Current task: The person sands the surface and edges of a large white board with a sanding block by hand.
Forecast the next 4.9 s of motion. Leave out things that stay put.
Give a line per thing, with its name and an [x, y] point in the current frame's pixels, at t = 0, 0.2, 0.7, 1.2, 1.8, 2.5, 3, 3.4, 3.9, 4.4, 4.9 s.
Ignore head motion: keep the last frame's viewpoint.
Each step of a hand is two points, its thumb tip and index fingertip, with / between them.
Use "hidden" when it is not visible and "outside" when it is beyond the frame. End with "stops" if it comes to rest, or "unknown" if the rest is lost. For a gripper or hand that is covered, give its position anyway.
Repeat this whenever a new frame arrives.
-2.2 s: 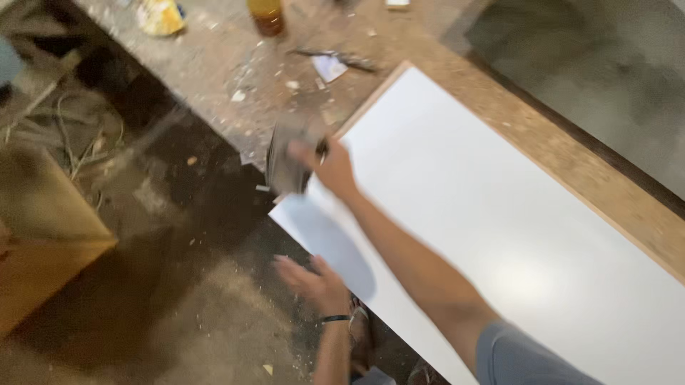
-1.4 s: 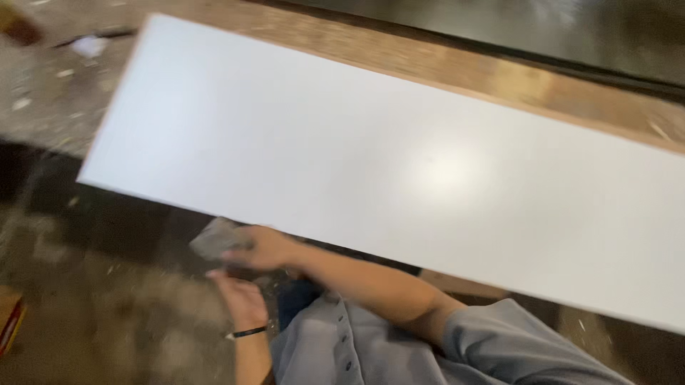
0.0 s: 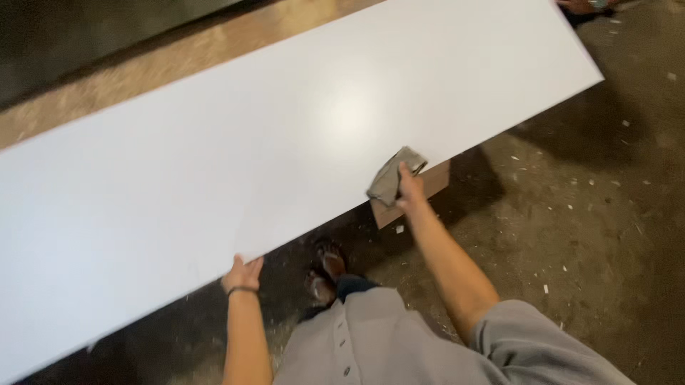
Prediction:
grey sanding block: [395, 176] [390, 155] [351, 194] [285, 70] [325, 139] [364, 170] [204, 262] [222, 247] [372, 186] [221, 269] [245, 229]
large white board: [252, 158] [235, 160] [204, 172] stops
left hand: [232, 261]/[235, 262] [241, 257]/[258, 263] [322, 192]/[308, 169] [281, 98]/[263, 79] [320, 160]/[306, 152] [369, 176]/[375, 181] [222, 261]/[214, 266] [242, 250]/[231, 252] [381, 193]/[372, 191] [245, 267]/[231, 272] [269, 231]/[250, 233]
right hand: [391, 152]/[404, 171] [385, 168]/[396, 157] [347, 193]/[342, 190] [273, 83]/[270, 78] [317, 157]/[313, 147] [364, 175]/[363, 171] [209, 261]/[204, 257] [223, 243]/[222, 246] [373, 186]/[366, 186] [227, 265]/[222, 264] [244, 225]/[240, 230]

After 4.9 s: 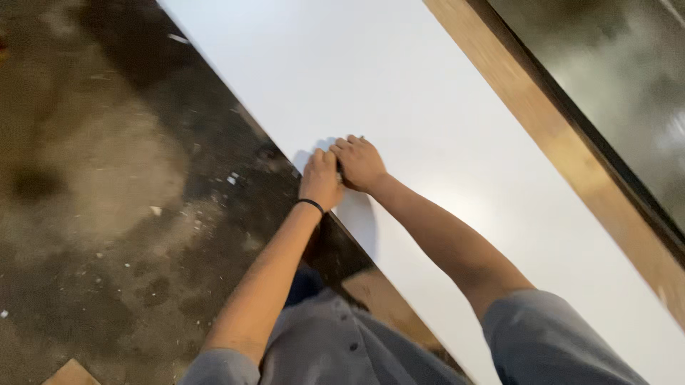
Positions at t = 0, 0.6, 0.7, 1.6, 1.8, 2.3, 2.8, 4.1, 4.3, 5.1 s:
grey sanding block: [337, 160] [432, 236] [395, 171] [468, 251] [477, 272] [374, 74] [398, 122] [369, 6] [430, 93] [490, 89]
left hand: [338, 184]/[333, 166] [426, 251]/[426, 246] [393, 192]/[392, 183] [460, 264]/[468, 257] [470, 281]/[476, 278] [372, 94]/[369, 82] [394, 149]/[395, 129] [366, 39]/[365, 9] [418, 119]/[424, 96] [481, 109]/[485, 95]
right hand: [343, 159]/[336, 157] [426, 240]/[427, 231] [394, 179]/[394, 171] [464, 261]/[462, 245] [472, 279]/[473, 268] [368, 78]/[372, 75] [396, 124]/[396, 124] [367, 8]/[371, 10] [427, 95]/[428, 95] [484, 95]/[483, 92]

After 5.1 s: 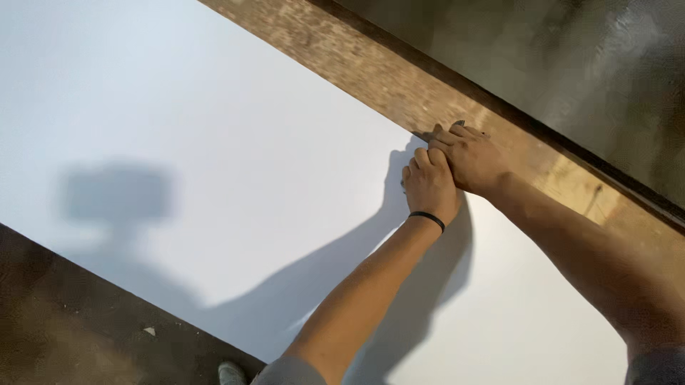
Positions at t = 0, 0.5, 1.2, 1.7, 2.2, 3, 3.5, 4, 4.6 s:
grey sanding block: [445, 153] [260, 27] [448, 156] [511, 312] [332, 279] [351, 282] outside [168, 244] [165, 297]
left hand: [441, 181]/[440, 170] [268, 57]/[255, 33] [446, 174]/[440, 154] [526, 339]/[520, 317] [347, 305]/[332, 295] [349, 311]/[346, 304] outside [194, 266]/[170, 258] [183, 317]/[150, 294]
right hand: [440, 159]/[438, 153] [259, 34]/[254, 26] [448, 156]/[438, 145] [514, 303]/[511, 298] [332, 281]/[333, 277] [357, 287]/[345, 275] outside/[414, 375] [161, 250]/[160, 242] [162, 299]/[161, 294]

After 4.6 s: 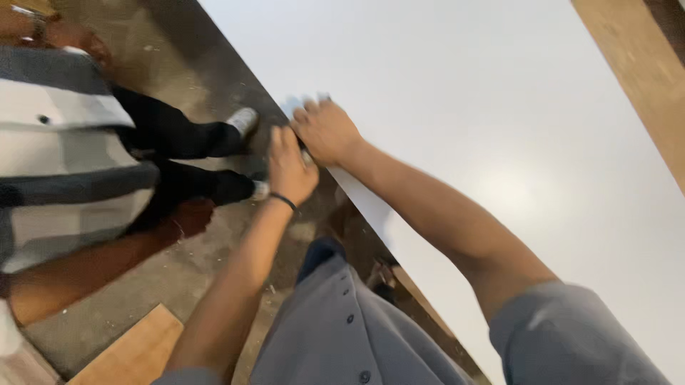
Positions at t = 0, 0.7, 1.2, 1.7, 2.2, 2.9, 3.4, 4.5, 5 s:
grey sanding block: [303, 136] [357, 168] [247, 45] [449, 209] [385, 118] [355, 45] [502, 233] [432, 5] [577, 224]
left hand: [307, 162]/[291, 129] [352, 196]/[351, 177] [251, 73]/[240, 57] [437, 224]/[443, 215] [381, 150]/[376, 129] [351, 77]/[347, 57] [485, 250]/[493, 244] [418, 37]/[423, 9] [558, 230]/[570, 225]
right hand: [304, 135]/[302, 131] [358, 170]/[357, 163] [254, 54]/[250, 49] [448, 218]/[449, 204] [383, 125]/[384, 117] [353, 46]/[352, 45] [499, 235]/[498, 228] [427, 5]/[425, 4] [569, 229]/[572, 224]

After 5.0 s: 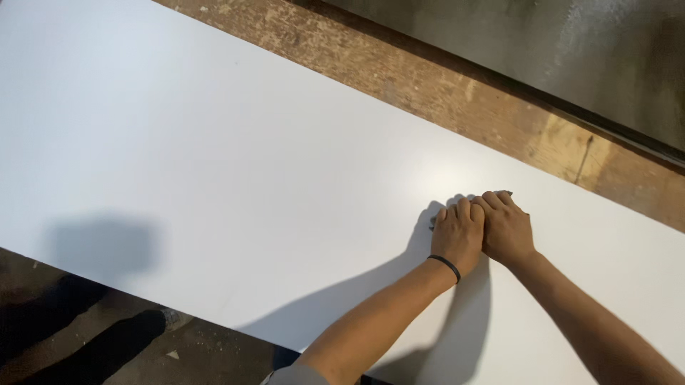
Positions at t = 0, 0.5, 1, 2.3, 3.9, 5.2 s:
grey sanding block: [478, 216] [290, 71] outside [467, 144] outside [75, 38]
left hand: [468, 231]/[472, 224] [292, 99]/[282, 79] [151, 27]/outside [459, 158]/[459, 138] outside [101, 65]/[65, 42]
right hand: [477, 222]/[477, 215] [280, 74]/[286, 72] outside [460, 141]/[461, 137] unknown

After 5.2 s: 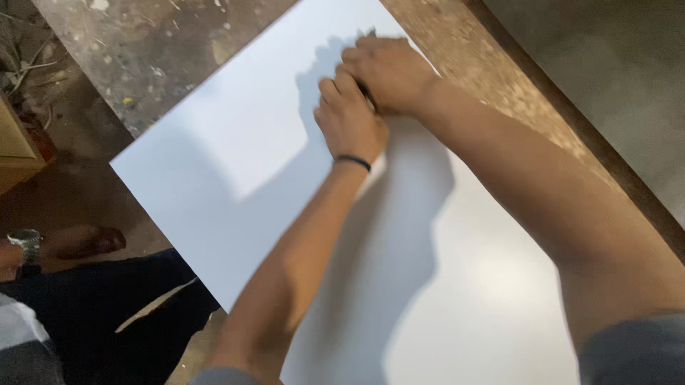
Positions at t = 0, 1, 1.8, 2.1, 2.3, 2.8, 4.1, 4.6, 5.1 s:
grey sanding block: [362, 82] [434, 320] [317, 141] [249, 59] [258, 77] outside [225, 141] outside [354, 339]
left hand: [364, 114]/[354, 86] [427, 339]/[429, 327] [330, 175]/[311, 157] [262, 96]/[245, 68] [258, 109]/[250, 81] outside [227, 165]/[217, 143] outside [355, 356]/[348, 354]
right hand: [359, 86]/[358, 84] [434, 321]/[431, 311] [315, 146]/[315, 146] [250, 59]/[253, 64] [258, 67]/[261, 71] outside [232, 143]/[223, 131] outside [353, 344]/[351, 333]

